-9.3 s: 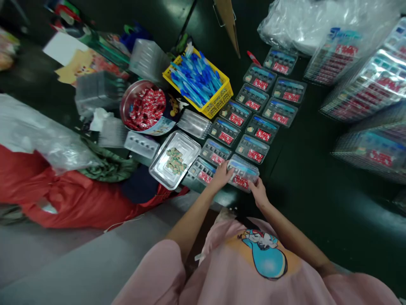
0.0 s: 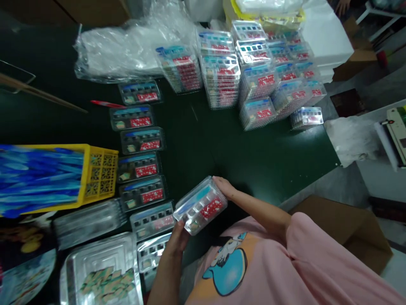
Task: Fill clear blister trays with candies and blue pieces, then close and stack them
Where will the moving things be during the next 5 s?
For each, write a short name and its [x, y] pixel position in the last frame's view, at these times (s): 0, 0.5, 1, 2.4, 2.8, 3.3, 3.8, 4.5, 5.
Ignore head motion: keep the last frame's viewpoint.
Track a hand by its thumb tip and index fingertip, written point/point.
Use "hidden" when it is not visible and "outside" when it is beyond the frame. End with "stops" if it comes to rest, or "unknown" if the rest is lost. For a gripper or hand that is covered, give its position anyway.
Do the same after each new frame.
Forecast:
filled clear blister tray: [200, 206] [262, 169] [281, 131] [295, 121] hidden hidden hidden hidden hidden
filled clear blister tray: [154, 253] [154, 253] [154, 253] [154, 253] [154, 253] [174, 246] [174, 236] [159, 208] [160, 197]
clear plastic blister lid: [200, 206] [261, 169] [281, 131] hidden hidden hidden hidden hidden hidden
left hand: [182, 219]/[189, 208] [249, 171]/[247, 165] [275, 124]/[273, 130] [279, 130]/[266, 130] [194, 232]/[187, 228] [160, 257]/[149, 253] [145, 251]/[141, 244] [126, 220]/[119, 214] [131, 206]/[130, 203]
right hand: [212, 176]/[209, 183] [272, 150]/[266, 157] [295, 126]/[289, 129] [295, 139]/[290, 141] [218, 207]/[217, 206] [183, 247]/[188, 238] [182, 237]/[187, 227] [169, 212]/[172, 202] [166, 197]/[170, 189]

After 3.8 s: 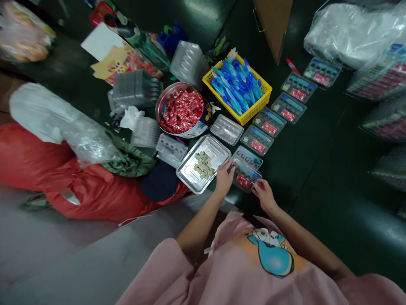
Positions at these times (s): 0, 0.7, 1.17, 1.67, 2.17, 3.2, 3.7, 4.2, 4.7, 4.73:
filled clear blister tray: [246, 176] [257, 152] [260, 146] [271, 127] [271, 132] [291, 112] [301, 101] [299, 84] [326, 59] [325, 60]
left hand: [234, 168]/[234, 161] [246, 143]/[244, 135] [250, 136]/[247, 134] [262, 115]/[259, 112] [260, 123]/[258, 122] unknown
right hand: [255, 184]/[257, 181] [265, 163]/[266, 158] [270, 152]/[270, 149] [281, 136]/[279, 133] [284, 138]/[282, 135] unknown

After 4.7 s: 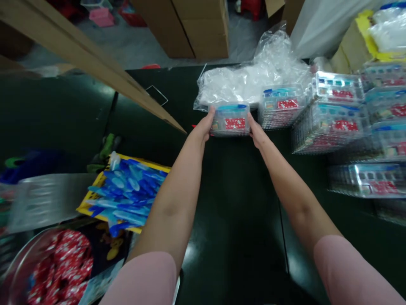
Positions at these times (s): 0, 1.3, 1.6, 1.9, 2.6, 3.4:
filled clear blister tray: [230, 120] [359, 227] [365, 211] [378, 207] [382, 207] [382, 207]
left hand: [214, 104]/[224, 113] [366, 225]/[345, 208] [375, 211]/[349, 196] [391, 208]/[362, 195] [377, 209]/[337, 193] outside/[305, 285]
right hand: [251, 111]/[243, 116] outside/[383, 233] outside/[397, 218] outside/[388, 222] [398, 250]/[374, 238] [340, 266]/[329, 251]

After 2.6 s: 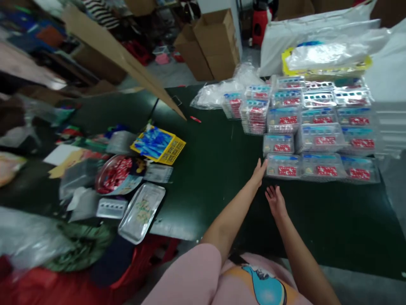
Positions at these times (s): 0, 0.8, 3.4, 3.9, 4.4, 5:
left hand: [266, 160]/[260, 158] [235, 237]/[232, 217] unknown
right hand: [277, 188]/[274, 186] [251, 203]/[254, 200] unknown

